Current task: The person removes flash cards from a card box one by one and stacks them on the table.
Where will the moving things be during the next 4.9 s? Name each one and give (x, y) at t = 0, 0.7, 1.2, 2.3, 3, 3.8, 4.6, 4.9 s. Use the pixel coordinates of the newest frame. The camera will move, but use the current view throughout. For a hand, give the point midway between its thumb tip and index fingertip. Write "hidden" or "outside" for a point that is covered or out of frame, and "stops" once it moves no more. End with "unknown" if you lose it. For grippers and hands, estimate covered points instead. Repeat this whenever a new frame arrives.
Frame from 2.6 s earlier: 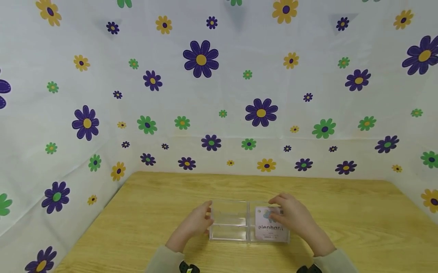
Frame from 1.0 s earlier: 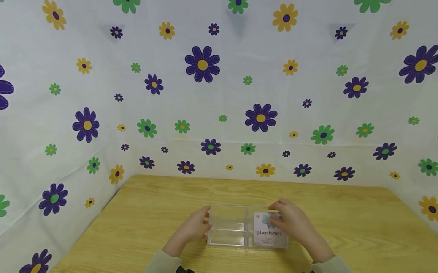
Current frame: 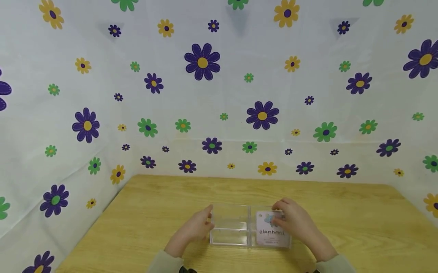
pink elephant flash card: (272, 228) (272, 227) (272, 223) (270, 218) (297, 208) (317, 216) (318, 232) (317, 233)
right hand: (262, 211) (262, 210) (262, 207) (263, 205) (291, 196) (310, 199) (307, 214) (307, 215)

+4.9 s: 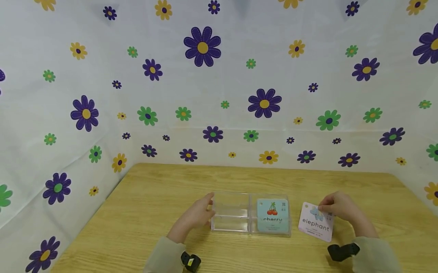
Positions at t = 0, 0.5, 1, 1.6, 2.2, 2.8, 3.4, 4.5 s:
pink elephant flash card: (316, 221) (318, 223) (324, 228) (321, 224) stops

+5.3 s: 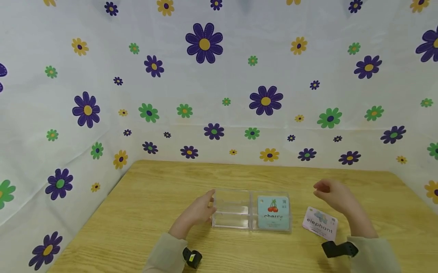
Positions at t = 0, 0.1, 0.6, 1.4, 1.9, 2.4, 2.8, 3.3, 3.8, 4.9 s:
light teal cherry flash card: (274, 213) (274, 213) (274, 213) (274, 213) (274, 213) (274, 213) (273, 213) (273, 211) (274, 208) (280, 202)
right hand: (301, 188) (298, 187) (285, 184) (274, 191) (271, 195) (270, 198) (271, 198) (271, 196) (273, 191) (282, 188)

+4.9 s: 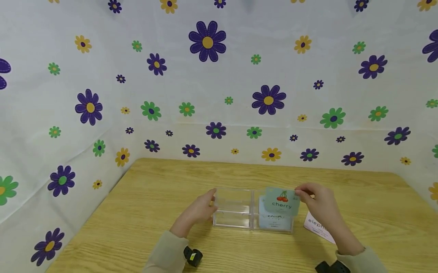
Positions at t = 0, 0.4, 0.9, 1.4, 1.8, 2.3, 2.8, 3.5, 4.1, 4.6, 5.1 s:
light teal cherry flash card: (282, 202) (296, 202) (313, 204) (316, 205) (318, 206) (322, 212) (322, 220) stops
right hand: (284, 188) (299, 189) (317, 192) (320, 192) (322, 193) (324, 200) (324, 206) (326, 211) stops

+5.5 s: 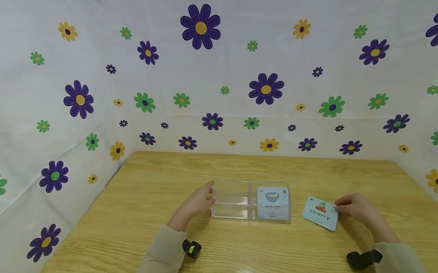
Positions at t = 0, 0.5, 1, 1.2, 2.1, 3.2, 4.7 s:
right hand: (322, 201) (322, 202) (321, 201) (322, 201) (322, 196) (295, 182) (272, 188)

